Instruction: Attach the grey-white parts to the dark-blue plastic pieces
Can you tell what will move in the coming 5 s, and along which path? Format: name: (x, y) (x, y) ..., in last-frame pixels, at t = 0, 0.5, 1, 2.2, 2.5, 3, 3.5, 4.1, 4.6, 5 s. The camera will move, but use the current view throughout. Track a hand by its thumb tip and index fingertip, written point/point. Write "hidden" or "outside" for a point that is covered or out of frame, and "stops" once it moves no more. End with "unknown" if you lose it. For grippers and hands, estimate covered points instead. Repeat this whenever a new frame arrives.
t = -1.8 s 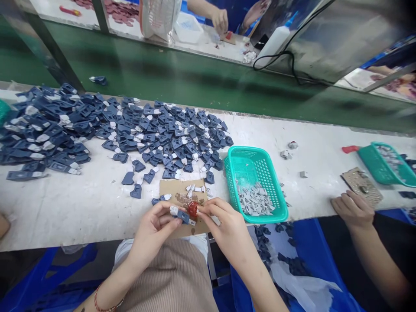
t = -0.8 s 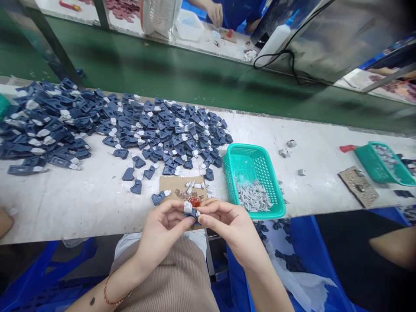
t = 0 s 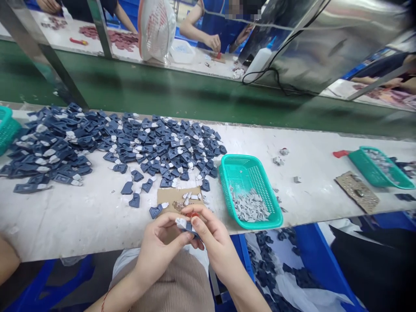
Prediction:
dark-blue plastic piece with white tip: (187, 226) (186, 196) (165, 105) (139, 103) stops
dark-blue plastic piece with white tip: hidden hidden hidden (189, 138) (165, 186) (163, 217) (170, 222) (175, 225) (181, 222) (180, 225)
small grey-white part: hidden hidden hidden (239, 182) (205, 209) (192, 217) (193, 218) (192, 218) (197, 225) (187, 231)
left hand: (194, 232)/(191, 225) (196, 198)/(199, 196) (170, 103)/(168, 103) (192, 143)/(191, 140) (167, 186)/(165, 178) (165, 220)/(162, 211) (171, 227)/(169, 217) (177, 229)/(171, 222) (183, 231)/(177, 231) (181, 235)/(183, 237)
right hand: (192, 216)/(183, 214) (238, 188)/(231, 187) (239, 186)/(237, 187) (242, 184)/(238, 183) (210, 209)/(207, 208) (196, 218)/(193, 222) (196, 217)/(193, 222) (196, 216)/(192, 220) (198, 223)/(196, 220) (189, 229)/(188, 226)

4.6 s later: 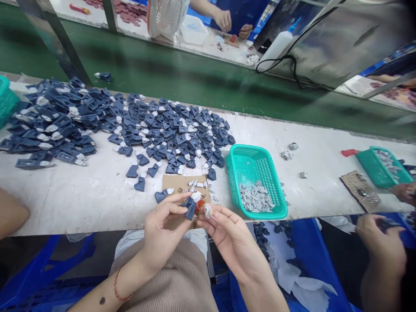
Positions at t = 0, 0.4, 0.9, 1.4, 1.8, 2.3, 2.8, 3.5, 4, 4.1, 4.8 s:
dark-blue plastic piece with white tip: (191, 206) (191, 209) (190, 211) (202, 208) (214, 200) (216, 190) (184, 95) (173, 81) (165, 73) stops
small grey-white part: (207, 210) (198, 215) (195, 217) (201, 210) (206, 204) (213, 197) hidden hidden hidden hidden hidden
left hand: (192, 216)/(186, 215) (189, 220)/(192, 221) (189, 222)/(195, 224) (198, 224)/(199, 224) (193, 208)/(197, 182) (219, 181)/(212, 184) (186, 94)/(183, 86) (177, 80)/(178, 75) (183, 124)/(185, 124) (181, 123)/(185, 121) (185, 158)/(180, 151)
right hand: (210, 208)/(206, 206) (200, 213)/(198, 210) (195, 215)/(196, 219) (199, 207)/(187, 197) (206, 200)/(191, 197) (239, 182)/(201, 190) (244, 173)/(238, 173) (252, 179)/(240, 182) (253, 177)/(243, 178) (252, 179)/(242, 178) (251, 181)/(240, 181)

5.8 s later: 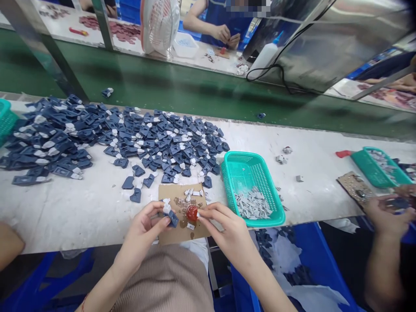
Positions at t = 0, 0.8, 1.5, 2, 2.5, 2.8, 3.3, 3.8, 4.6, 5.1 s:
dark-blue plastic piece with white tip: (171, 216) (180, 223) (189, 219) (187, 221) (190, 224) (192, 224) (189, 224) (174, 212) (160, 103) (135, 98)
dark-blue plastic piece with white tip: (261, 115) (261, 115) (261, 115) (261, 115) (261, 115) (261, 115) (261, 115) (261, 115) (261, 115) (221, 95)
small grey-white part: (198, 214) (195, 212) (193, 221) (188, 222) (192, 227) (189, 224) (188, 220) hidden hidden hidden
left hand: (171, 214)/(170, 209) (175, 223)/(175, 220) (185, 221)/(181, 217) (185, 225)/(181, 221) (188, 225)/(182, 221) (191, 226)/(187, 221) (193, 224)/(188, 218) (186, 208)/(193, 203) (175, 94)/(172, 94) (201, 110)/(203, 106)
right hand: (202, 215)/(197, 216) (199, 212)/(193, 217) (193, 222)/(193, 220) (189, 225)/(187, 224) (203, 213)/(189, 214) (191, 214)/(178, 212) (192, 211)/(178, 205) (241, 187)/(234, 184) (245, 185)/(234, 188) (247, 189)/(237, 191)

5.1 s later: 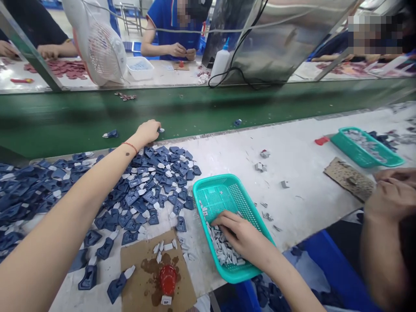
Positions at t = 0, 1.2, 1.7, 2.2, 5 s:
dark-blue plastic piece with white tip: (159, 131) outside outside outside (111, 195)
small grey-white part: hidden (173, 276) (153, 292) (153, 289) hidden
left hand: (161, 135)/(162, 130) outside/(130, 300) outside/(134, 311) outside/(136, 308) (111, 210)/(116, 203)
right hand: (221, 224)/(211, 227) (180, 278)/(175, 277) (159, 296)/(155, 301) (160, 295)/(156, 301) (232, 239)/(222, 223)

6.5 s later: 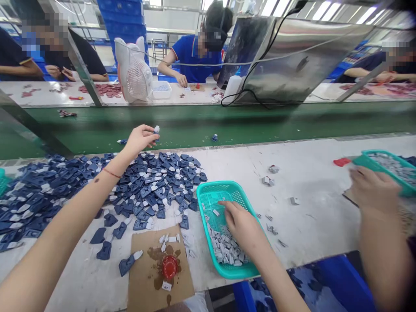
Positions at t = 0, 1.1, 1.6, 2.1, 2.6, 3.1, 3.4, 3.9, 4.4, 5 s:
dark-blue plastic piece with white tip: (155, 132) (126, 288) (127, 289) (127, 290) (123, 291) (127, 293) (121, 300) (122, 309) (126, 295) (114, 143)
small grey-white part: hidden (171, 255) (156, 266) (157, 269) (157, 268) (148, 286) (136, 301) (138, 310) (138, 289) hidden
left hand: (160, 137)/(156, 133) (129, 287)/(135, 274) (132, 288)/(137, 275) (132, 288)/(138, 276) (130, 291)/(132, 279) (136, 293)/(138, 280) (133, 299)/(136, 283) (134, 306)/(137, 290) (144, 302)/(144, 287) (120, 144)/(119, 142)
right hand: (227, 210)/(217, 206) (177, 261)/(172, 254) (159, 274)/(155, 269) (158, 270)/(158, 275) (158, 269)/(158, 277) (146, 287)/(151, 283) (136, 303)/(139, 296) (139, 297)/(141, 290) (141, 277)/(138, 268) (229, 228)/(222, 225)

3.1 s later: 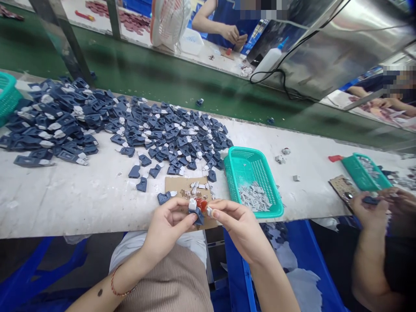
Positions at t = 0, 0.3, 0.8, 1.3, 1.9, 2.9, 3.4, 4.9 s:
dark-blue plastic piece with white tip: (196, 211) (198, 213) (204, 218) (208, 209) (162, 80) (122, 79) (122, 79) hidden
dark-blue plastic piece with white tip: (200, 101) (200, 101) (200, 101) (200, 101) (200, 101) (175, 70) (192, 121) (185, 216)
small grey-white part: (209, 211) (206, 217) (209, 223) (208, 209) hidden hidden hidden hidden
left hand: (200, 214)/(193, 207) (204, 215)/(195, 209) (206, 220)/(199, 212) (215, 218)/(212, 209) (167, 83)/(161, 83) (173, 79)/(167, 76) (183, 120)/(181, 121) (189, 219)/(186, 214)
right hand: (211, 210)/(209, 210) (209, 217)/(207, 215) (215, 212)/(207, 211) (216, 199)/(201, 196) (265, 184)/(255, 183) (249, 176)/(244, 179) (246, 177)/(241, 178) (209, 205)/(207, 214)

